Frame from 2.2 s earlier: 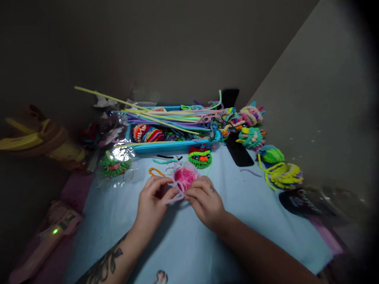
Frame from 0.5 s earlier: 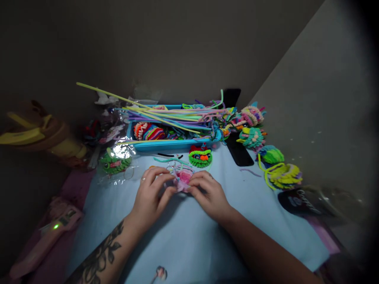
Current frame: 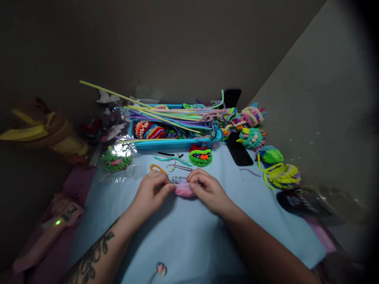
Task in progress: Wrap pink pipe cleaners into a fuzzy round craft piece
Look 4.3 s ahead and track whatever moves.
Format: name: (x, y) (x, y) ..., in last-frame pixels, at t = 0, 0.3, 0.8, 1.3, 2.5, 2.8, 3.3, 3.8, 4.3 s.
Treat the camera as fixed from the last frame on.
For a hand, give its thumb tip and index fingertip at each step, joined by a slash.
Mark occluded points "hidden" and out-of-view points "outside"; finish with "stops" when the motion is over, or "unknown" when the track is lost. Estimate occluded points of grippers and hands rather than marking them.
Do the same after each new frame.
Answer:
round pink pipe cleaner craft piece: (184, 188) (184, 190) (183, 190) (180, 188) (184, 192) (185, 184) (188, 188) (186, 185) (183, 179)
left hand: (175, 184)/(171, 193) (175, 183)/(174, 182) (177, 185)/(174, 191) (177, 185)/(174, 192) (178, 185)/(177, 191) (173, 181)/(175, 179) (173, 183)/(174, 187) (170, 185)/(177, 181) (168, 185)/(172, 183)
right hand: (191, 183)/(192, 188) (191, 186)/(192, 190) (189, 191)/(187, 182) (184, 195)/(185, 191) (188, 191)/(188, 191) (191, 184)/(193, 188) (196, 183)/(199, 189) (195, 186)/(196, 190) (192, 185)/(191, 187)

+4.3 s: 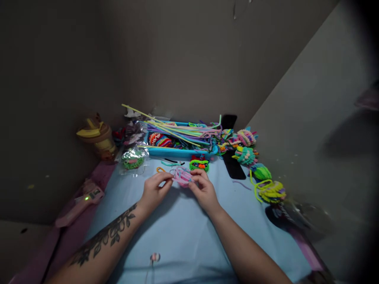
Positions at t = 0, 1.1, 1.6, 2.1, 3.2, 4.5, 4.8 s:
right hand: (189, 182)/(188, 185) (186, 191)/(183, 191) (187, 190)/(184, 189) (189, 186)/(186, 187) (186, 190)/(182, 190) (188, 187)/(185, 187) (188, 187)/(185, 187)

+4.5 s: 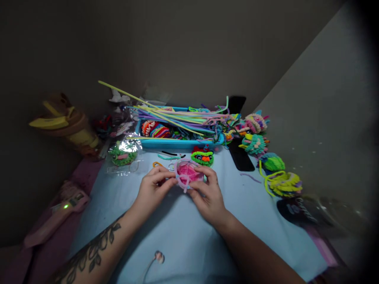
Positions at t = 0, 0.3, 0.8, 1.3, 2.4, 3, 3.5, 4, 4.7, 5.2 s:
left hand: (177, 180)/(179, 177) (178, 180)/(179, 182) (172, 176)/(174, 174) (168, 175)/(167, 180) (177, 182)/(177, 186) (174, 179)/(175, 178) (178, 183)/(182, 177) (175, 180)/(178, 176) (174, 181)/(177, 178) (174, 180)/(180, 171)
right hand: (192, 188)/(188, 188) (192, 188)/(188, 189) (194, 183)/(191, 183) (196, 181)/(199, 184) (191, 181)/(193, 183) (190, 183)/(193, 186) (194, 181)/(195, 183) (193, 182)/(194, 183) (186, 191)/(186, 191) (186, 189)/(186, 191)

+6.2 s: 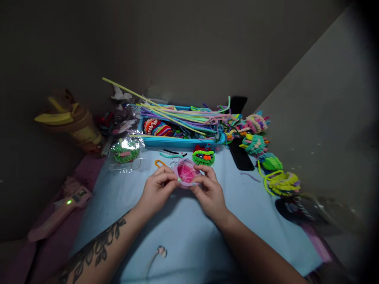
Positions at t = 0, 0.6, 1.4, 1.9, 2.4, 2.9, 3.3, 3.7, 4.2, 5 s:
round pink pipe cleaner craft piece: (187, 174) (191, 171) (189, 182) (190, 184) (184, 182) (180, 194) (178, 196) (175, 200) (176, 202) (184, 201)
left hand: (180, 181)/(181, 183) (185, 185)/(178, 188) (179, 178)/(176, 184) (184, 182)/(181, 188) (176, 175)/(174, 180) (177, 190)/(178, 188) (176, 192)/(175, 190) (177, 198)/(175, 197) (170, 196)/(168, 196) (186, 205)/(188, 195)
right hand: (191, 184)/(190, 185) (193, 183)/(192, 185) (196, 182)/(196, 184) (196, 183)/(196, 185) (192, 182)/(189, 176) (178, 196)/(174, 190) (177, 200)/(172, 194) (177, 201)/(171, 198) (187, 199)/(182, 187) (191, 195)/(188, 196)

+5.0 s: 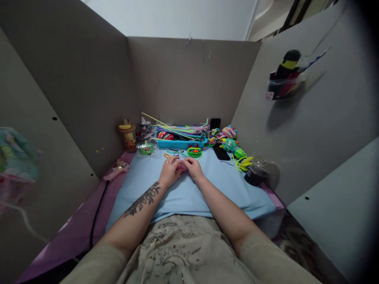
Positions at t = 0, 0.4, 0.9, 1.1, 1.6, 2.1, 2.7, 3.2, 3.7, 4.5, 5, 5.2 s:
round pink pipe cleaner craft piece: (181, 166) (182, 167) (183, 165) (183, 165) (182, 165) (181, 167) (181, 167) (182, 163) (177, 165) (176, 165) (172, 164) (169, 165)
light pink pipe cleaner: hidden hidden hidden hidden hidden hidden hidden hidden hidden (185, 129) (187, 117) (209, 121)
left hand: (182, 169)/(183, 162) (181, 170)/(184, 163) (182, 169)/(184, 162) (182, 170)/(186, 162) (181, 168)/(182, 160) (175, 161)/(175, 164) (178, 164)/(178, 165) (177, 162)/(176, 162) (172, 158)/(173, 161) (173, 161)/(173, 165) (167, 158)/(168, 162) (165, 155)/(166, 159)
right hand: (183, 160)/(183, 164) (183, 161)/(183, 165) (184, 160)/(184, 164) (185, 161)/(185, 164) (186, 160)/(186, 164) (186, 161)/(185, 163) (181, 164)/(181, 166) (184, 161)/(184, 163) (185, 148)/(182, 147) (178, 128)/(177, 129) (185, 119)/(183, 118) (203, 121)/(202, 120)

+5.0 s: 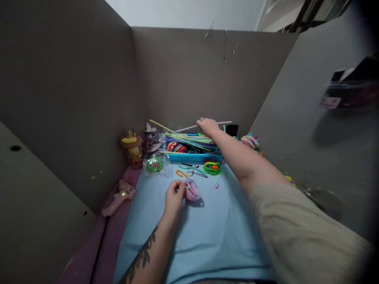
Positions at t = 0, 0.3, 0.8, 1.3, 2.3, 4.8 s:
round pink pipe cleaner craft piece: (192, 191) (188, 193) (188, 193) (192, 188) (192, 187) (202, 177)
light pink pipe cleaner: (204, 125) (235, 132) (199, 188) (206, 191) (206, 188) (221, 178)
left hand: (185, 182)/(186, 186) (183, 179)/(183, 182) (182, 179)/(181, 181) (183, 181)/(187, 179) (185, 184)/(190, 176) unknown
right hand: (202, 127)/(199, 126) (228, 132)/(225, 130) (191, 196)/(196, 195) (203, 193)/(200, 188) (201, 189)/(200, 184) (210, 183)/(209, 179)

